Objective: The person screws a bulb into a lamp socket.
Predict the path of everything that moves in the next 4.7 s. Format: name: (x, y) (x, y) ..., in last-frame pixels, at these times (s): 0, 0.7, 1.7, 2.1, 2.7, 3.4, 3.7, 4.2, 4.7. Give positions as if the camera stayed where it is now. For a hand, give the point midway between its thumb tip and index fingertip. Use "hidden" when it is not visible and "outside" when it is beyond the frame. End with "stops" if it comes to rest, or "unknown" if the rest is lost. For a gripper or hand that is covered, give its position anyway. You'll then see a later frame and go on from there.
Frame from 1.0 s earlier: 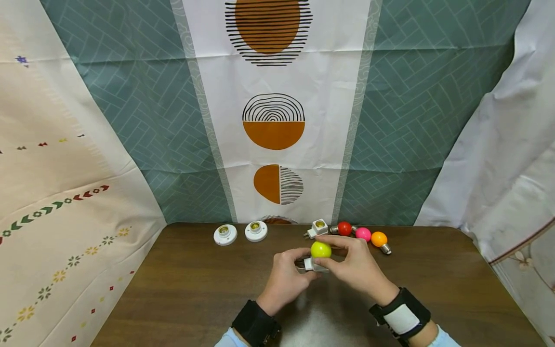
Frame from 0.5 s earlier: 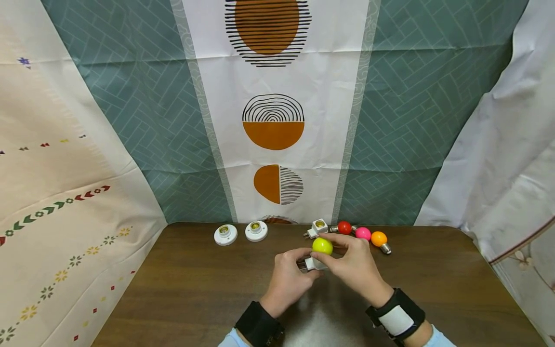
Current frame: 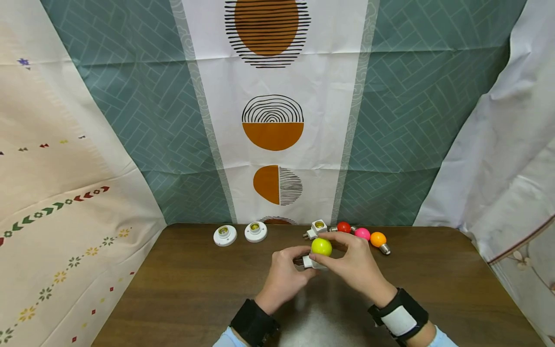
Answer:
yellow-green bulb: (322, 248) (314, 243) (330, 238) (359, 225) (403, 221) (421, 229) (425, 231) (428, 235) (428, 235)
white square plug-in socket: (312, 262) (312, 257) (322, 248) (351, 232) (393, 228) (410, 236) (413, 238) (415, 243) (415, 244)
left hand: (316, 262) (311, 256) (301, 245) (288, 242) (282, 245) (283, 250) (284, 253) stops
right hand: (313, 248) (312, 251) (325, 248) (355, 234) (397, 230) (416, 239) (421, 242) (424, 246) (425, 232)

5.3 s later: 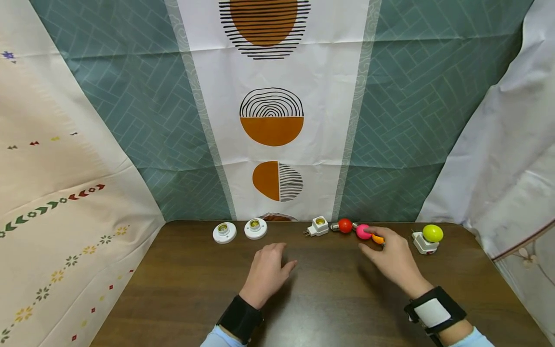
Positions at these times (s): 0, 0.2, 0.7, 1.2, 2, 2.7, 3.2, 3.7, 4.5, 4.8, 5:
white square plug-in socket: (318, 227) (318, 227) (318, 227) (318, 227) (319, 225) (309, 234) (307, 245) (304, 254) (303, 259) stops
orange bulb: (378, 239) (378, 239) (378, 239) (378, 239) (378, 239) (378, 239) (378, 239) (380, 236) (379, 245) (379, 248) (377, 250)
left hand: (288, 254) (289, 256) (300, 238) (308, 233) (316, 230) (306, 238) (304, 249) (300, 258) (300, 263) stops
right hand: (362, 238) (353, 248) (347, 252) (344, 256) (342, 257) (354, 241) (365, 231) (374, 231) (376, 245) (376, 249) (375, 251)

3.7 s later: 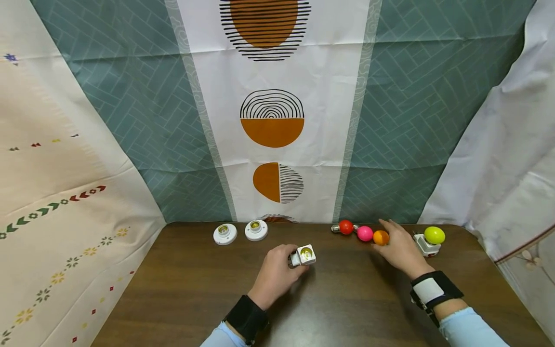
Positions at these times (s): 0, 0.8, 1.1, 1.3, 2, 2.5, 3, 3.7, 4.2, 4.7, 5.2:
white square plug-in socket: (304, 255) (304, 261) (305, 261) (305, 261) (313, 261) (314, 262) (311, 266) stops
orange bulb: (381, 238) (380, 247) (380, 250) (379, 252) (353, 245) (330, 248) (323, 256) stops
left hand: (301, 260) (301, 265) (302, 265) (302, 265) (310, 265) stops
right hand: (375, 233) (377, 247) (378, 251) (376, 252) (347, 246) (325, 250) (317, 257) stops

